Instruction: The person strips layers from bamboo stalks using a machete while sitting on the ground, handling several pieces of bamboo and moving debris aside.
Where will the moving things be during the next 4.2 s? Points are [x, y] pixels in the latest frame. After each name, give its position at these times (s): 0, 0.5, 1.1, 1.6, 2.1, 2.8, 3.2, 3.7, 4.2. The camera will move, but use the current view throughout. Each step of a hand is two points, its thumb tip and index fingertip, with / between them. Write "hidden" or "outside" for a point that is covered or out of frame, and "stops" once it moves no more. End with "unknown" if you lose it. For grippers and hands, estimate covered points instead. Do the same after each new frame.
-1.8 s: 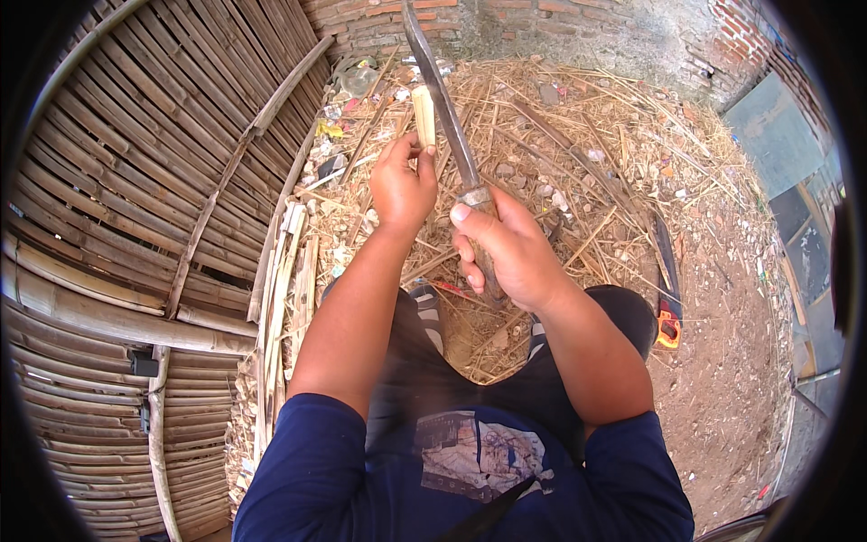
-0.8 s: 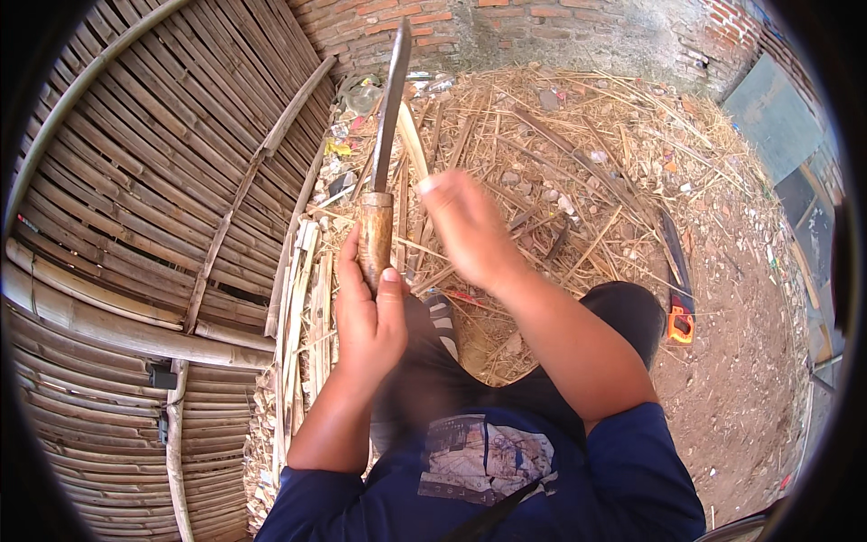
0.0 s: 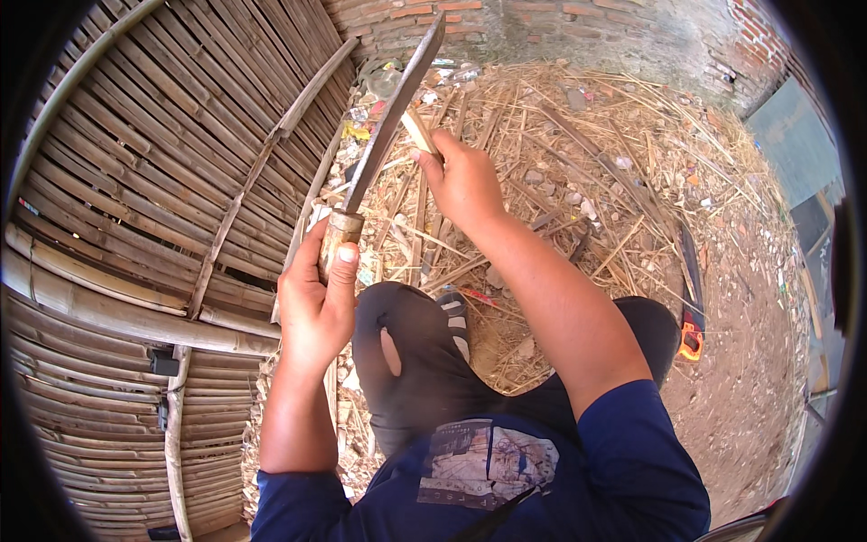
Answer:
machete with wooden handle: [373, 156] [367, 160] [359, 161] [319, 143] [274, 110] [374, 124] [400, 117] [404, 116] [417, 118]
long wide bamboo strip: [432, 154] [426, 156] [425, 156] [437, 169] [409, 164] [448, 148] [447, 160] [441, 163] [451, 161]
hammer with dark handle: [580, 247] [580, 247] [580, 247] [580, 247] [580, 247] [643, 237] [655, 10] [569, 11] [550, 16]
left hand: [351, 244]/[334, 219] [334, 240]/[329, 219] [328, 239]/[325, 218] [287, 221]/[300, 213] [250, 202]/[260, 193] [339, 204]/[336, 189] [368, 191]/[344, 179] [379, 183]/[356, 170] [393, 181]/[366, 170]
right hand: [417, 155]/[429, 148] [413, 156]/[422, 148] [410, 159]/[421, 148] [628, 209]/[631, 211] [575, 261]/[577, 255] [640, 252]/[646, 250] [700, 105]/[689, 76] [619, 73]/[609, 43] [607, 85]/[596, 51]

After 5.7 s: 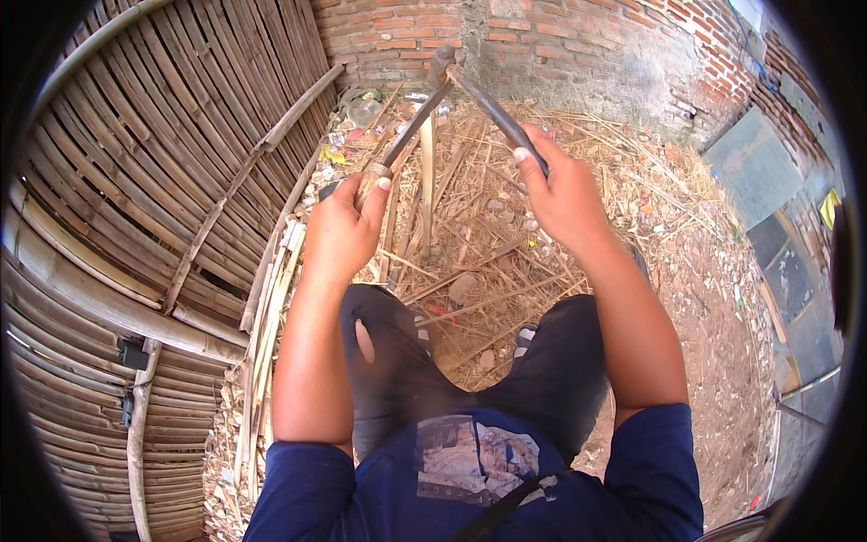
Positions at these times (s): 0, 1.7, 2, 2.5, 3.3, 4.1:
machete with wooden handle: [402, 140] [397, 153] [383, 158] [383, 164] [382, 172] [390, 175]
long wide bamboo strip: [428, 176] [422, 177] [415, 179] [413, 175] stops
hammer with dark handle: [490, 108] [476, 125] [524, 62] [518, 77] [447, 145] [517, 108]
left hand: [385, 183]/[359, 178] [378, 194]/[355, 191] [371, 196]/[351, 196] [370, 198]/[355, 199] [367, 206]/[350, 208] [373, 208]/[354, 207]
right hand: [521, 154]/[523, 128] [498, 168]/[501, 148] [524, 120]/[525, 94] [516, 117]/[516, 97] [472, 170]/[477, 155] [513, 143]/[514, 125]

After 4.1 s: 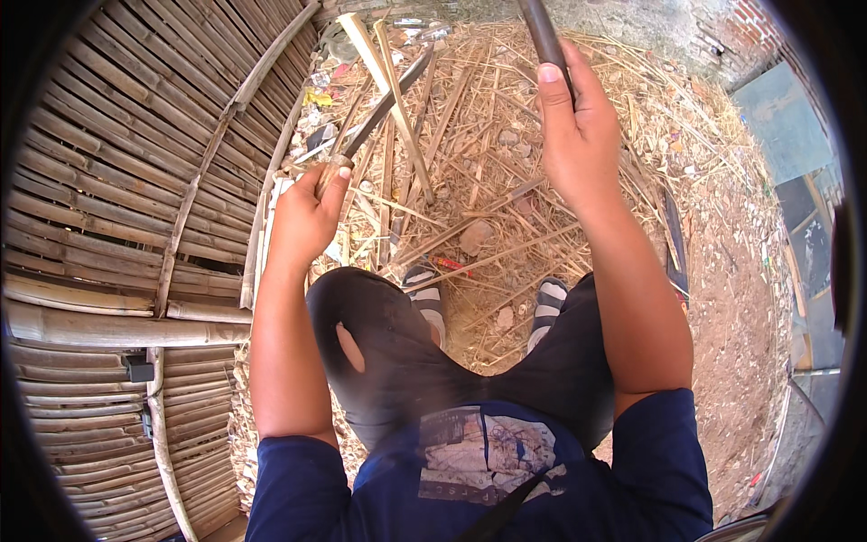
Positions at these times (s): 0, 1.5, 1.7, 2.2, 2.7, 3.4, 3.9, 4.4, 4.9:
machete with wooden handle: [368, 125] [379, 133] [384, 137] [386, 136] [383, 147] stops
hammer with dark handle: [539, 24] [468, 102] [536, 52] [520, 65] [548, 55] [448, 121] [483, 82] [499, 57] [474, 67]
thin bamboo strip: [393, 81] [387, 81] [405, 78] [402, 72] [404, 84] [405, 92] stops
left hand: [348, 173]/[328, 171] [355, 177]/[336, 178] [365, 172]/[347, 172] [366, 166]/[350, 178] [372, 195]/[346, 195] [365, 193]/[347, 189] [364, 196]/[350, 191] [363, 199]/[349, 191] [356, 197]/[348, 188]
right hand: [537, 76]/[536, 48] [494, 143]/[494, 122] [523, 111]/[530, 83] [526, 118]/[518, 111] [530, 109]/[526, 103] [463, 150]/[474, 146] [477, 124]/[483, 119] [478, 107]/[483, 99] [474, 105]/[477, 105]

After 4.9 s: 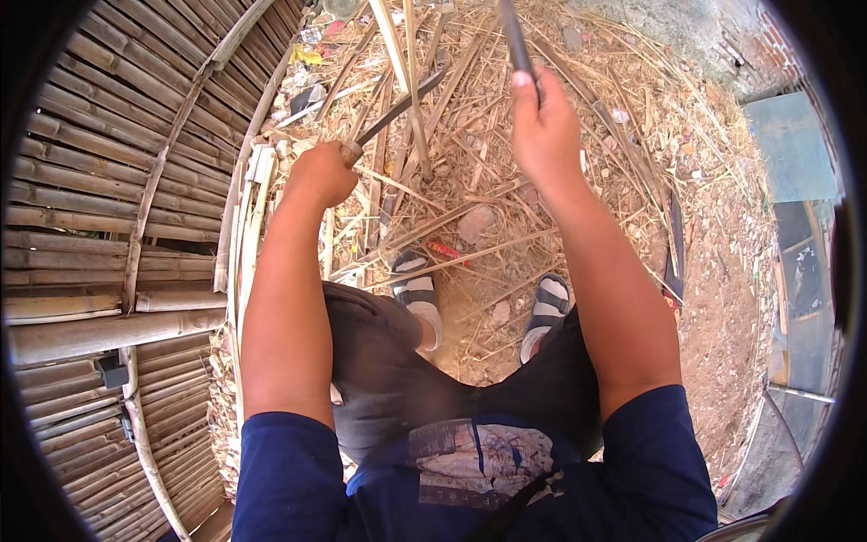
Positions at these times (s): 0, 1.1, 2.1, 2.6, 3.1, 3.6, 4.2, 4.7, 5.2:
machete with wooden handle: [379, 123] [384, 131] [394, 143] [394, 148] [396, 160] [398, 165] [397, 157] [410, 161] [402, 165]
long wide bamboo strip: [402, 81] [409, 88] [410, 92] [408, 98] [402, 98] [384, 88] [392, 76] [418, 89] [398, 91]
hammer with dark handle: [515, 38] [476, 65] [461, 126] [520, 65] [461, 108] [455, 146] [540, 145] [485, 122] [488, 132]
thin bamboo strip: [412, 61] [415, 65] [422, 75] [419, 81] [416, 82] [403, 85] [405, 62] [434, 78] [410, 80]
left hand: [347, 177]/[337, 165] [352, 181]/[346, 170] [364, 187]/[355, 180] [364, 191]/[358, 183] [368, 202]/[361, 193] [372, 202]/[360, 200] [379, 196]/[359, 193] [391, 203]/[370, 194] [389, 207]/[367, 205]
right hand: [511, 84]/[510, 83] [490, 105]/[494, 106] [479, 149]/[484, 145] [511, 105]/[511, 109] [475, 139]/[477, 138] [469, 170]/[474, 173] [540, 166]/[538, 171] [489, 159]/[493, 155] [494, 163]/[496, 167]

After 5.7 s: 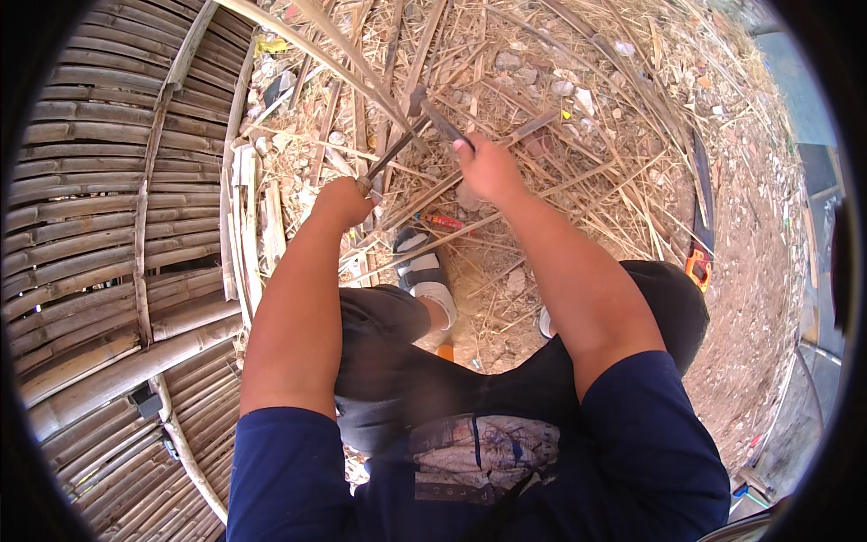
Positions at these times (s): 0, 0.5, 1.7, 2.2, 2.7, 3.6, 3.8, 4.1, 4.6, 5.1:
machete with wooden handle: [387, 156] [394, 147] [422, 167] [414, 169] [410, 167] [402, 159] [396, 157] [463, 172] [444, 202] [458, 185]
long wide bamboo strip: [345, 75] [339, 59] [310, 121] [269, 154] [267, 146] [240, 159] [238, 179] [320, 159] [325, 185] [321, 197]
hammer with dark handle: [442, 123] [608, 109] [615, 153] stops
thin bamboo strip: [347, 49] [362, 36] [338, 19] [347, 72] [343, 79] [186, 91] [196, 97] [282, 57] [331, 72] [370, 86]
left hand: [375, 201]/[352, 198] [390, 168]/[380, 196] [224, 50]/[200, 41] [125, 159]/[182, 127] [133, 140]/[190, 114] [48, 258]/[86, 213] [24, 257]/[60, 215] [93, 195]/[151, 166] [65, 183]/[141, 146] [35, 285]/[112, 203]
right hand: [463, 141]/[470, 143] [584, 116]/[600, 122] [454, 210]/[469, 191] [437, 198]/[458, 188] [427, 199]/[446, 184] [413, 193]/[434, 179] [428, 198]/[450, 182] [484, 213]/[505, 203] [489, 248]/[510, 234] [500, 241]/[516, 227]

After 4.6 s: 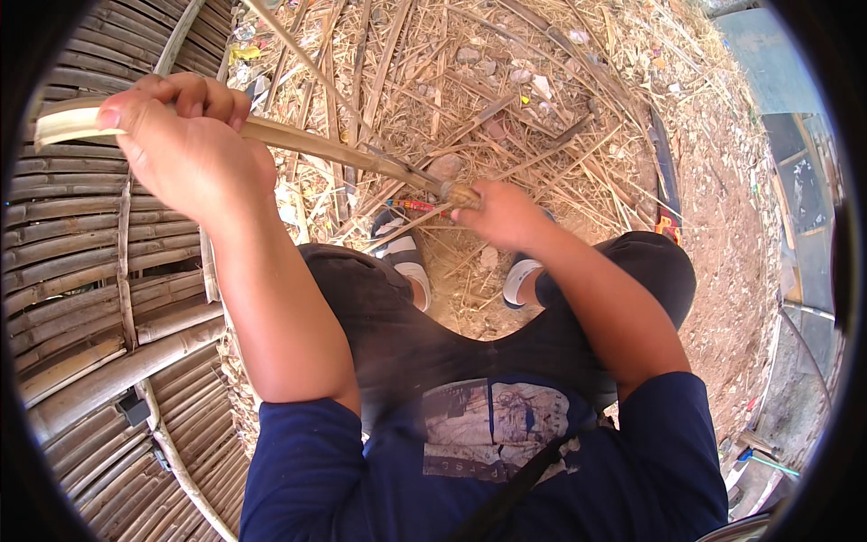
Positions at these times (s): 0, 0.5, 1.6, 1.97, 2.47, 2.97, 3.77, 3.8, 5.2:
machete with wooden handle: [413, 175] [425, 157] [447, 172] [444, 166] [435, 179] [495, 22] outside outside [387, 164]
long wide bamboo strip: [312, 144] [310, 147] [306, 148] [307, 142] [303, 144] [230, 116] [505, 117] [503, 115] [366, 137]
thin bamboo strip: [309, 64] [344, 74] hidden hidden hidden hidden hidden hidden hidden
left hand: [95, 110]/[164, 93] [51, 187]/[138, 128] [61, 163]/[136, 120] [57, 173]/[133, 122] [72, 172]/[122, 141] [41, 373]/[45, 337] [338, 397]/[334, 397] [335, 401]/[329, 400] [342, 414]/[352, 423]
right hand: [458, 212]/[477, 201] [467, 202]/[481, 192] [472, 211]/[488, 198] [462, 205]/[477, 209] [450, 214]/[467, 208] [475, 92]/[478, 95] [609, 48]/[590, 50] [608, 50]/[588, 51] [508, 180]/[514, 153]

